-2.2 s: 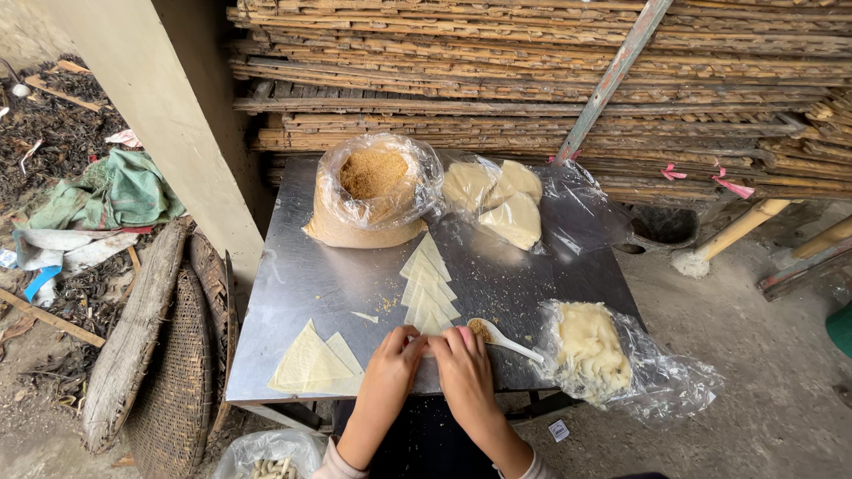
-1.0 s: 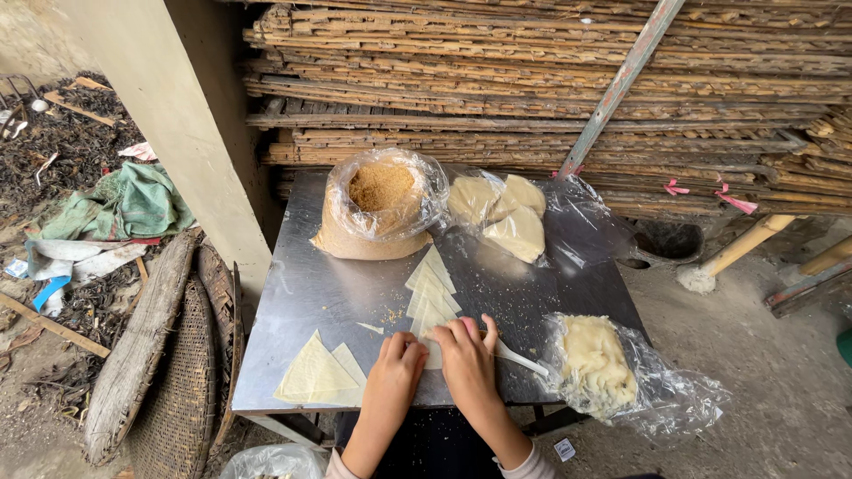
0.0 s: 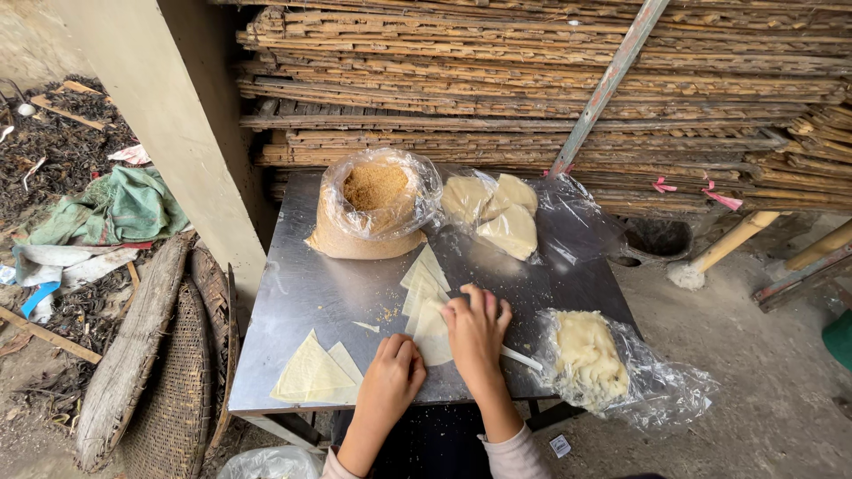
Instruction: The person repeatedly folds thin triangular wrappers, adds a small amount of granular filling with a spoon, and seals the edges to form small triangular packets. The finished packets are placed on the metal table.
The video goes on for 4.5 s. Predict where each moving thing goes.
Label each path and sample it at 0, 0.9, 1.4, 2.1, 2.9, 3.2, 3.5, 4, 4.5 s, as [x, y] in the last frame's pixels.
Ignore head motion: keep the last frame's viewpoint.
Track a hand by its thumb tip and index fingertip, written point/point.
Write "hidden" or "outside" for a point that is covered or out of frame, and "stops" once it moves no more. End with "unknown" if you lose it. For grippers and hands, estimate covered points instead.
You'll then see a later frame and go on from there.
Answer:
white plastic spoon: [514, 354] [487, 339] [451, 336] [482, 324] [496, 325] stops
thin triangular wrapper: [433, 338] [433, 338] [433, 338] [443, 351] [442, 348] [442, 348] [439, 350] [437, 365] [431, 361]
left hand: [420, 360]/[415, 355] outside [359, 428]/[346, 446] [424, 364]/[423, 342] [431, 370]/[431, 354] [432, 365]/[430, 356] [428, 368]/[425, 363] [430, 381]/[427, 373] [426, 382]/[426, 375]
right hand: [445, 308]/[454, 303] [507, 349]/[511, 350] [473, 336]/[474, 331] [497, 334]/[497, 323] [454, 349]/[456, 339] [443, 365]/[442, 339] [441, 367]/[441, 359] [437, 372]/[439, 369] [432, 373]/[432, 366]

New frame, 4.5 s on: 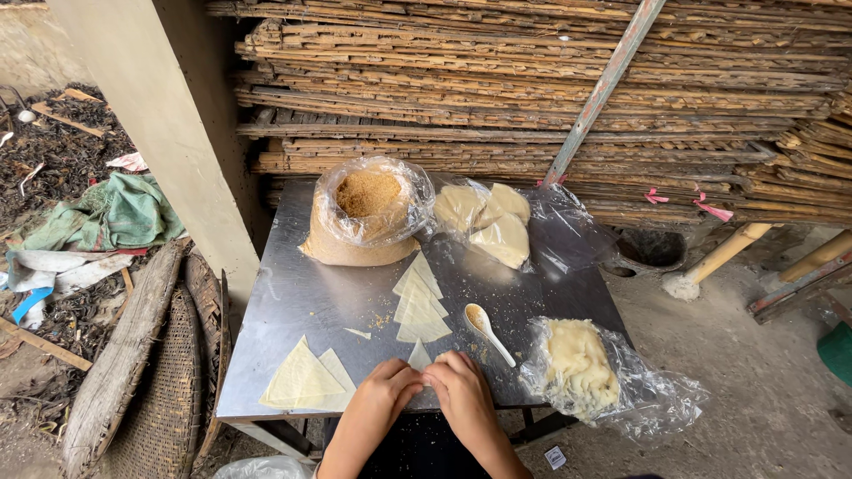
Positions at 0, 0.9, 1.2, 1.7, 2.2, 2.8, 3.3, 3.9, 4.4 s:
thin triangular wrapper: [421, 365] [419, 355] [418, 354] [422, 361] [419, 357] [416, 358] [413, 347] [420, 378] [420, 378]
left hand: [419, 387]/[418, 380] [414, 370]/[414, 361] [414, 368]/[412, 359] [418, 377]/[415, 369] [415, 373]/[413, 359] [412, 369]/[411, 351] [412, 370]/[415, 347] [392, 373]/[388, 356] [417, 407]/[418, 393]
right hand: [425, 378]/[424, 372] [418, 375]/[422, 355] [420, 366]/[422, 355] [422, 379]/[425, 366] [424, 369]/[424, 357] [423, 363]/[422, 348] [426, 353]/[420, 339] [497, 347]/[506, 332] [490, 354]/[496, 342]

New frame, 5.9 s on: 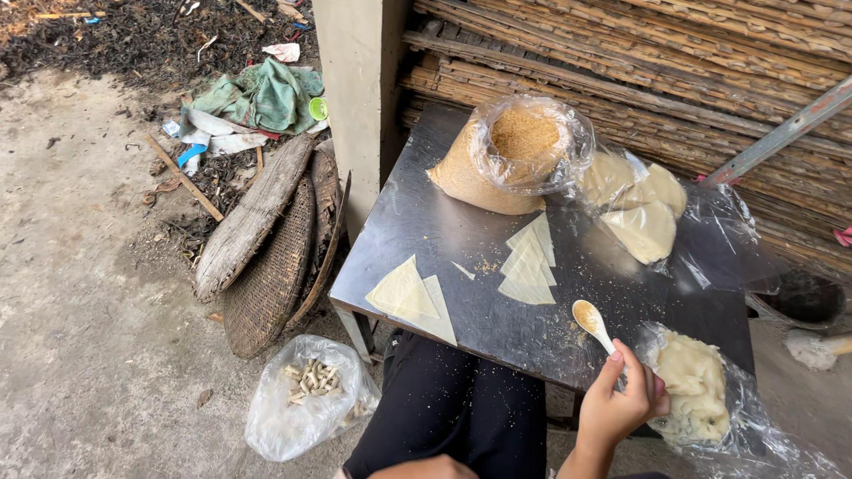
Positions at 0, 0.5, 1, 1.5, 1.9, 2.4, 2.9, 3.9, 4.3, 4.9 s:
white plastic spoon: [599, 331] [601, 326] [643, 200] [529, 156] [555, 140] [613, 243] [594, 352] [547, 359] [584, 346] [592, 339]
thin triangular wrapper: [527, 283] [527, 283] [527, 283] [527, 283] [527, 283] [537, 292] [516, 329] [508, 343] [513, 348] [507, 343]
thin triangular wrapper: [527, 263] [527, 263] [527, 263] [527, 263] [527, 263] [537, 270] [524, 306] [518, 312] stops
left hand: outside [314, 373]/[306, 358] [450, 381]/[456, 372] [523, 308]/[531, 293] [527, 308]/[528, 298] [523, 302]/[523, 298] [505, 344]/[504, 340] [484, 362]/[487, 353] [500, 368]/[508, 347] [500, 374]/[501, 357]
right hand: [615, 355]/[613, 348] [622, 349]/[619, 343] [679, 212]/[672, 204] [545, 147]/[537, 147] [578, 141]/[565, 138] [649, 251]/[631, 245] [620, 358]/[604, 348] [557, 369]/[550, 360] [594, 360]/[587, 350] [522, 376]/[530, 360]

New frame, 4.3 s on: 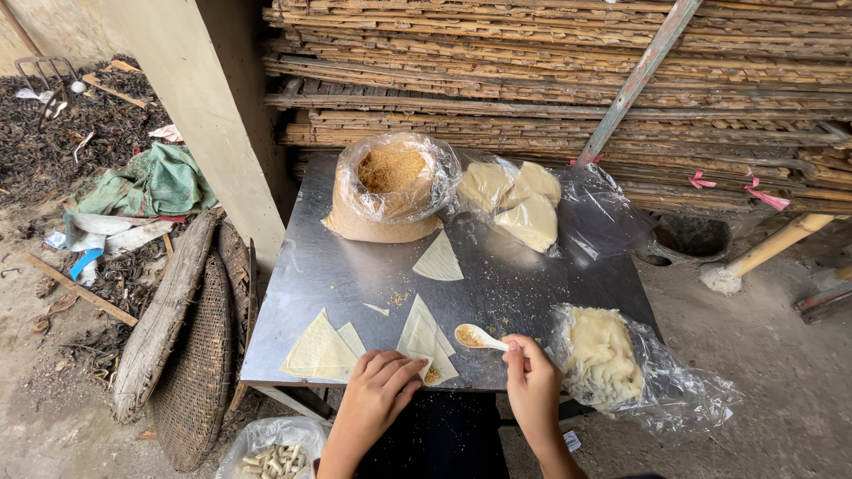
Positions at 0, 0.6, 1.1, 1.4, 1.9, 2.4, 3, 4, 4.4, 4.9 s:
thin triangular wrapper: [427, 361] [426, 357] [424, 353] [425, 354] [428, 351] [424, 348] [421, 343] [414, 334] [417, 322] [420, 316]
left hand: [419, 383]/[421, 361] [422, 389]/[419, 372] [420, 367]/[418, 360] [424, 367]/[417, 358] [422, 361]/[421, 351] [416, 357]/[419, 342] [417, 351]/[414, 337] [414, 352]/[408, 337] [413, 356]/[407, 351] [413, 360]/[406, 356]
right hand: [510, 347]/[504, 340] [448, 383]/[452, 366] [426, 373]/[431, 359] [430, 355]/[433, 347] [434, 359]/[429, 349] [429, 354]/[427, 341] [430, 351]/[425, 333] [429, 338]/[422, 320] [426, 332]/[422, 309] [410, 308]/[427, 275]

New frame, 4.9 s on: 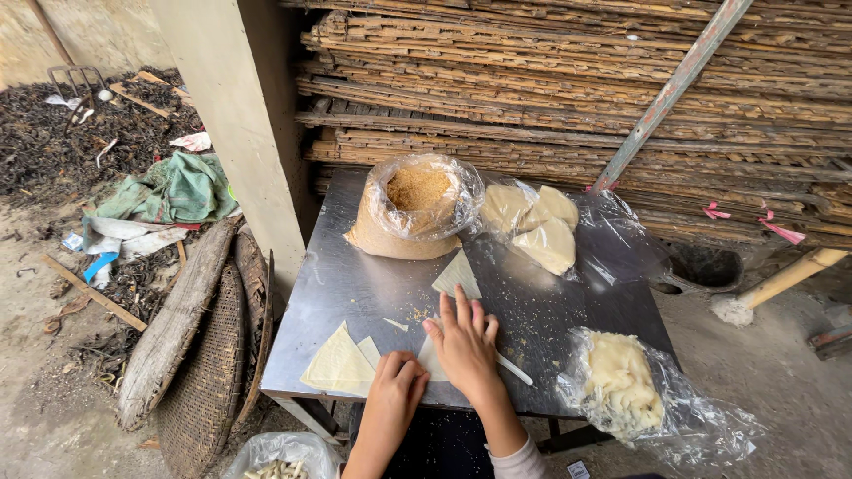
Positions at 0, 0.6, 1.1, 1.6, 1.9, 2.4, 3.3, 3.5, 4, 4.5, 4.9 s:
white plastic spoon: [507, 365] [507, 365] [507, 365] [507, 365] [507, 365] [483, 352] [411, 201] [418, 197] [467, 260] [472, 380] [475, 380]
thin triangular wrapper: [434, 334] [437, 328] [448, 330] [401, 387] [249, 443] hidden hidden hidden hidden hidden hidden
thin triangular wrapper: [433, 358] [433, 358] [433, 358] [433, 358] [433, 358] [433, 358] [433, 358] [433, 358] [433, 358] [433, 358] [459, 374]
left hand: [427, 378]/[421, 373] [428, 384]/[418, 381] [429, 392]/[417, 390] [391, 395]/[392, 376] [244, 447]/[247, 436] [321, 456]/[325, 449] [423, 395]/[421, 389] [421, 394]/[416, 391] [419, 394]/[417, 388] [421, 396]/[416, 380] [427, 394]/[422, 369]
right hand: [425, 326]/[443, 293] [441, 336]/[450, 329] [452, 339]/[462, 330] [437, 391]/[440, 371] [496, 389]/[515, 362] [506, 372]/[512, 356] [431, 193]/[419, 192] [438, 190]/[427, 191] [504, 259]/[492, 257] [501, 375]/[494, 371] [503, 386]/[498, 379]

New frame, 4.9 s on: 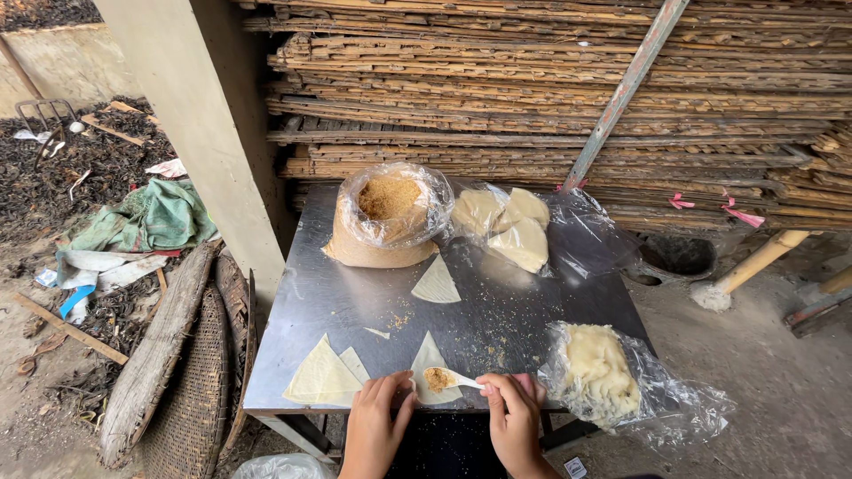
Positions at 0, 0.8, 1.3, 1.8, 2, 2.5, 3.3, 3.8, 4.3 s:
white plastic spoon: [455, 379] [477, 355] stops
left hand: [413, 397]/[407, 374] [421, 403]/[425, 387] [420, 403]/[425, 385] [421, 405]/[421, 397] [419, 412]/[418, 402] [419, 388]/[418, 381] [423, 399]/[419, 389] [419, 389]/[420, 376] [414, 381]/[417, 370]
right hand: [487, 384]/[481, 377] [499, 373]/[506, 358] [449, 391]/[452, 378] [434, 418]/[435, 379] [436, 426]/[437, 379] [432, 392]/[434, 385] [431, 387]/[428, 382] [428, 391]/[427, 371] [430, 378]/[426, 366]

